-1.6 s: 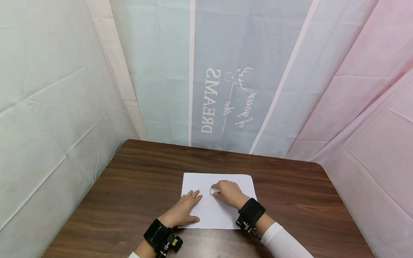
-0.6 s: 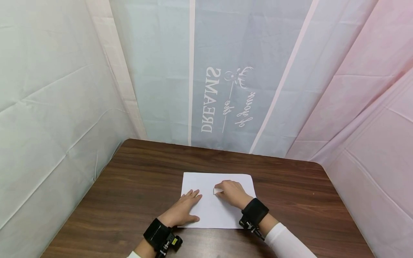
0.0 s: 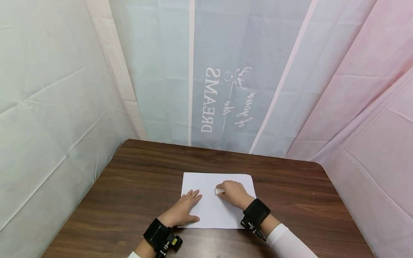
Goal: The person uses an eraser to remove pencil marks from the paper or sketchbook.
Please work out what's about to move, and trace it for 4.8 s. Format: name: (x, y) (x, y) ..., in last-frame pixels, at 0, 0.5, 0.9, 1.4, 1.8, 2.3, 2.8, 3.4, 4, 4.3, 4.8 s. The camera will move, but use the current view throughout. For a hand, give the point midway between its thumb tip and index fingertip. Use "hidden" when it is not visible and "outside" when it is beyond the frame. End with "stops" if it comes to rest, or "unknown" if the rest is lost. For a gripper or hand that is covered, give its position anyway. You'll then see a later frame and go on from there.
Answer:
white eraser: (219, 191) (220, 191) (221, 191) (223, 192) (224, 192) (226, 193) (227, 192) (229, 193) stops
right hand: (220, 193) (221, 194) (222, 194) (224, 195) (225, 195) (227, 195) (228, 195) (230, 195) stops

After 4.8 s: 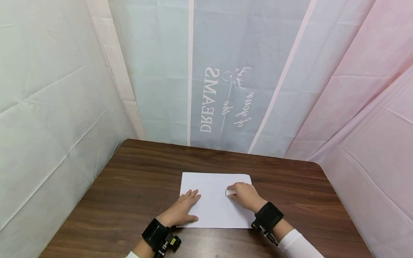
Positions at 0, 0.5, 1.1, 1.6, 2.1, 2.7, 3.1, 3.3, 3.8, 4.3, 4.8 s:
white eraser: (230, 193) (231, 192) (214, 192) (210, 194) (211, 194) (212, 194) (213, 194) (214, 195) (215, 195) stops
right hand: (232, 195) (231, 195) (213, 195) (210, 197) (210, 197) (212, 197) (213, 197) (214, 198) (215, 198) stops

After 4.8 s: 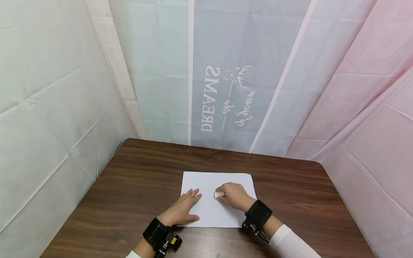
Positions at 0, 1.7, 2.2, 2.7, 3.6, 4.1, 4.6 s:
white eraser: (219, 194) (223, 195) (224, 195) (225, 195) (227, 195) stops
right hand: (219, 197) (223, 198) (225, 198) (226, 198) (228, 198) stops

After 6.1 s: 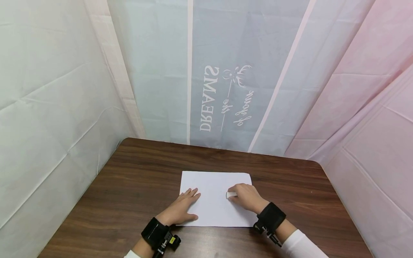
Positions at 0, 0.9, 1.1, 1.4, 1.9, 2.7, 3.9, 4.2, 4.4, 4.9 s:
white eraser: (231, 194) (213, 194) (211, 196) (210, 198) (211, 198) (215, 198) (220, 198) (221, 199) stops
right hand: (232, 198) (213, 196) (211, 198) (210, 199) (212, 201) (215, 201) (220, 201) (221, 201) stops

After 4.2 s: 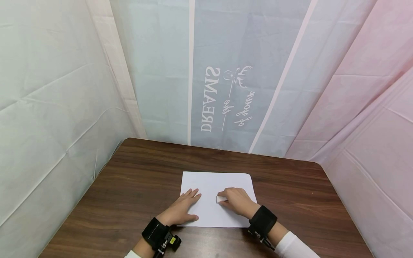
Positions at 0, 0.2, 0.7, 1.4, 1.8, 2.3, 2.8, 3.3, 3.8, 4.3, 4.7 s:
white eraser: (221, 199) (222, 199) (225, 199) (228, 200) (229, 200) (230, 200) (232, 201) (234, 201) (236, 201) stops
right hand: (222, 202) (223, 202) (225, 202) (228, 203) (230, 203) (231, 203) (233, 204) (235, 204) (237, 204) stops

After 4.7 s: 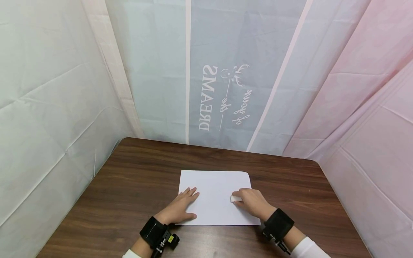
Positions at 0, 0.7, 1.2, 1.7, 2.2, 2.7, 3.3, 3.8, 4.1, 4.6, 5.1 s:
white eraser: (236, 199) (236, 198) (235, 198) (234, 195) (233, 194) (232, 193) (231, 194) (227, 195) (221, 196) (215, 203) (215, 206)
white sheet of paper: (216, 197) (216, 197) (216, 197) (216, 198) (216, 202) (214, 207) (213, 212) stops
right hand: (237, 202) (237, 201) (236, 200) (235, 198) (233, 197) (232, 196) (231, 196) (226, 198) (220, 200) (212, 207) (212, 210)

